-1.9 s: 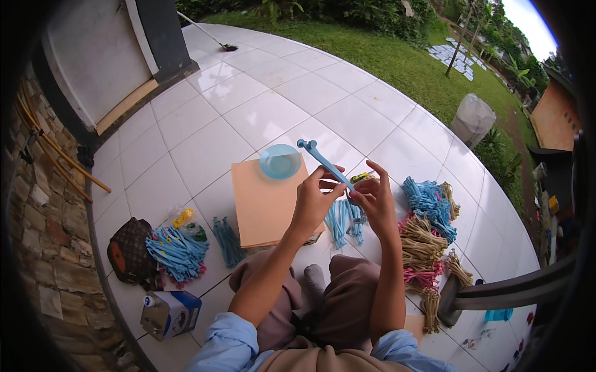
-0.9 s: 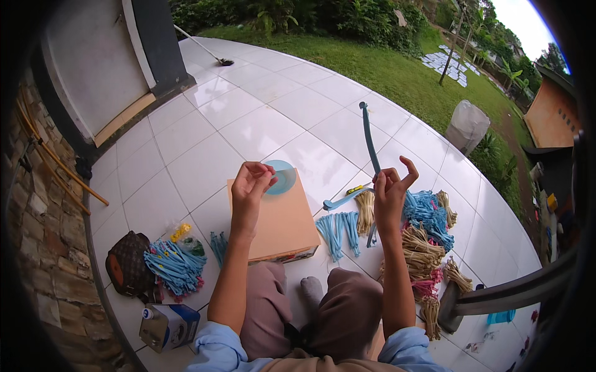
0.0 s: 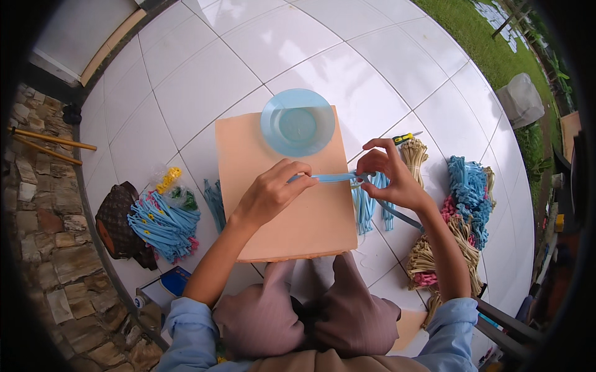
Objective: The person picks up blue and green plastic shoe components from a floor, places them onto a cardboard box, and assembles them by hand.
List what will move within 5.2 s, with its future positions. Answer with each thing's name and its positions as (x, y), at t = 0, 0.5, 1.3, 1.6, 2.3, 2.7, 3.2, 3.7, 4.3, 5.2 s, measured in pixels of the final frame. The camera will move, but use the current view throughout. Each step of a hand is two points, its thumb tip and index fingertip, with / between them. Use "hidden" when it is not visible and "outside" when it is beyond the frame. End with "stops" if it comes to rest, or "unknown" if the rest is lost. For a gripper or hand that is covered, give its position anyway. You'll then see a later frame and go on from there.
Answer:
light blue sandal strap: (355, 177) (345, 163) (345, 164) (343, 166) (342, 166) (347, 165) (364, 177) (461, 253) (464, 259) (436, 266)
left hand: (304, 186)/(312, 179) (293, 178)/(303, 168) (293, 180)/(305, 169) (292, 182)/(311, 169) (295, 183)/(313, 168) (295, 183)/(311, 167) (307, 189)/(310, 188) (212, 196)/(199, 191) (452, 280)/(461, 290) (464, 288)/(442, 252)
right hand: (365, 186)/(366, 148) (351, 171)/(355, 140) (344, 185)/(362, 156) (343, 190)/(346, 162) (345, 190)/(332, 168) (350, 182)/(349, 155) (373, 183)/(377, 163) (483, 254)/(524, 199) (490, 259)/(520, 170) (461, 274)/(486, 217)

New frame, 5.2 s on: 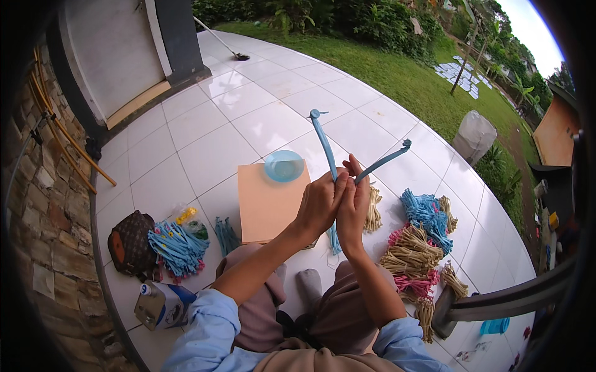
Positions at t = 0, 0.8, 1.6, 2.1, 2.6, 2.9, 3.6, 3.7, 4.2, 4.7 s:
light blue sandal strap: (336, 177) (339, 185) (314, 196) stops
left hand: (344, 171)/(343, 179) (292, 180)/(280, 180) (277, 203)/(283, 197) (275, 205)/(282, 200) (278, 210)/(292, 201) (279, 212)/(298, 201) (283, 216)/(298, 204) (283, 216)/(298, 204) (283, 215)/(297, 203) (281, 212)/(297, 203)
right hand: (349, 176)/(353, 157) (348, 186)/(342, 150) (322, 201)/(311, 176) (319, 201)/(310, 177) (317, 200)/(319, 171) (317, 198)/(320, 168) stops

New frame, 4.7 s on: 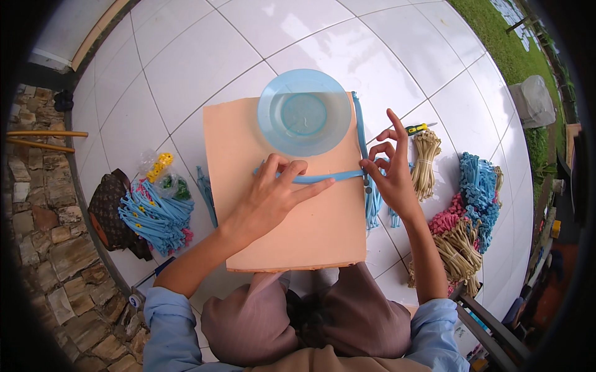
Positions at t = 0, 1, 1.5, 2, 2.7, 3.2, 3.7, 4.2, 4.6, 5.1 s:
light blue sandal strap: (360, 173) (353, 176) (363, 172) (364, 173) (389, 187) (418, 214) hidden (113, 245) (217, 199) hidden
peach-colored board: (298, 208) (298, 208) (298, 208) (298, 208) (297, 220) (292, 210) (284, 204) stops
left hand: (296, 195)/(328, 182) (299, 193)/(331, 180) (296, 192)/(330, 180) (294, 192)/(324, 174) (314, 199)/(320, 184) (276, 226)/(267, 200) unknown
right hand: (364, 164)/(386, 114) (363, 150)/(327, 131) (367, 176)/(351, 178) (369, 177)/(378, 157) (392, 186)/(410, 173) (423, 211)/(444, 202) unknown

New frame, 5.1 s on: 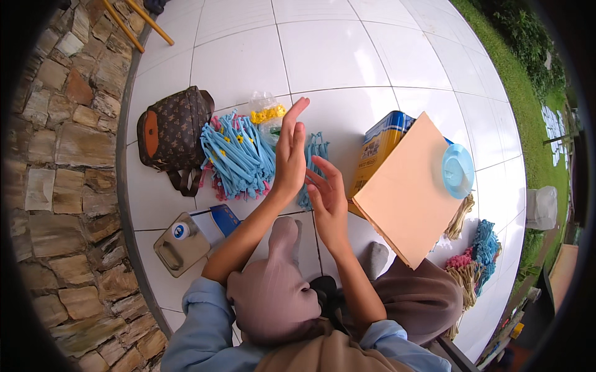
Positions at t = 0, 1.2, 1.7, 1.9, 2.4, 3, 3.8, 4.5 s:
clear plastic bag of green flowers: (273, 133) (273, 133) (273, 133) (273, 133) (273, 133) (290, 141) (290, 148) (349, 137)
left hand: (308, 126)/(308, 104) (383, 185)/(386, 133) (400, 188)/(393, 131) (407, 133)/(388, 90) (264, 152)/(258, 144) (284, 150)/(279, 130) (288, 161)/(288, 144) (350, 142)/(358, 111)
right hand: (317, 185)/(324, 161) (439, 189)/(456, 174) (448, 186)/(466, 178) (482, 174)/(494, 164) (293, 163)/(293, 153) (300, 149)/(315, 129) (295, 154)/(297, 137) (358, 142)/(368, 99)

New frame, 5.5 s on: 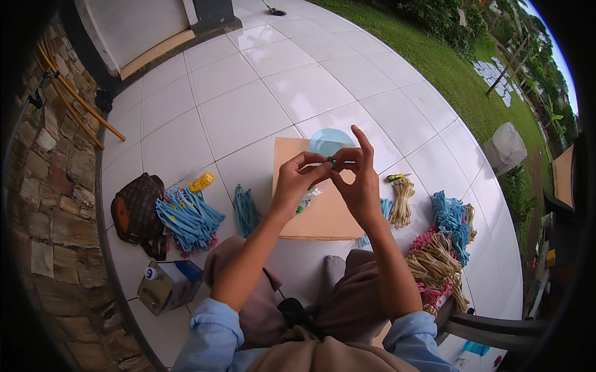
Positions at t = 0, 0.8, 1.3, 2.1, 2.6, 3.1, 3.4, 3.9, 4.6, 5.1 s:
clear plastic bag of green flowers: (308, 197) (302, 202) (300, 202) (298, 184) (306, 201) (293, 179) (292, 176) (294, 176) (297, 189) (295, 192)
green plastic flower: hidden (360, 179) (343, 201) stops
green plastic flower: hidden hidden hidden (346, 178) (357, 166) (349, 184) (344, 193) stops
green plastic flower: (332, 161) (329, 178) (332, 179) (343, 180) (340, 174) (336, 176) (342, 176) (348, 178) hidden hidden
left hand: (328, 165)/(325, 161) (326, 182)/(328, 171) (329, 183)/(331, 173) (340, 173)/(343, 170) (336, 173)/(339, 166) (335, 177)/(336, 171) (339, 176)/(337, 172) (342, 176)/(339, 168) (334, 192)/(335, 186) (296, 191)/(294, 182)
right hand: (333, 169)/(356, 127) (361, 182)/(375, 161) (344, 190)/(350, 171) (352, 178)/(364, 158) (362, 166)/(374, 157) (346, 196)/(350, 181) (344, 181)/(356, 164) (353, 178)/(367, 162) (345, 188)/(349, 175) (309, 186)/(309, 173)

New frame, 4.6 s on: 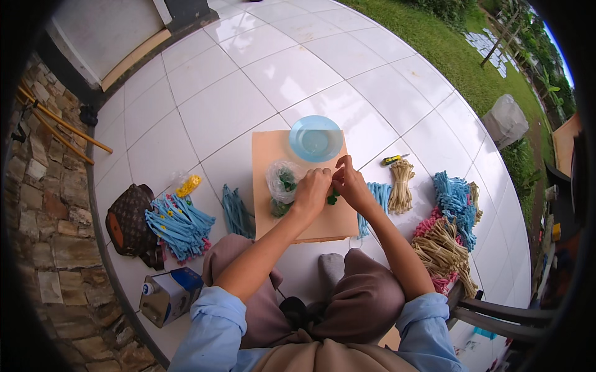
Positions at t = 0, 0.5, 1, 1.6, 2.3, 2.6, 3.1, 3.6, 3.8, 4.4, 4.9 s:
clear plastic bag of green flowers: (283, 186) (281, 190) (289, 195) (289, 193) (294, 197) (286, 190) (239, 175) (207, 203) (219, 204) (208, 211) (208, 211)
left hand: (324, 185)/(324, 179) (280, 190)/(278, 180) (287, 201)/(276, 180) (286, 200)/(278, 180) (308, 171)/(301, 172) (284, 169)/(272, 153) (225, 177)/(216, 148) (201, 204)/(187, 194) (215, 209)/(203, 200) (168, 139)/(161, 129) (319, 180)/(318, 177)
right hand: (336, 180)/(338, 166) (293, 184)/(291, 170) (290, 185)/(286, 175) (290, 184)/(290, 170) (331, 179)/(331, 164) (325, 165)/(331, 152) (256, 175)/(262, 136) (212, 198)/(213, 178) (227, 202)/(228, 183) (197, 133)/(199, 108) (338, 177)/(335, 171)

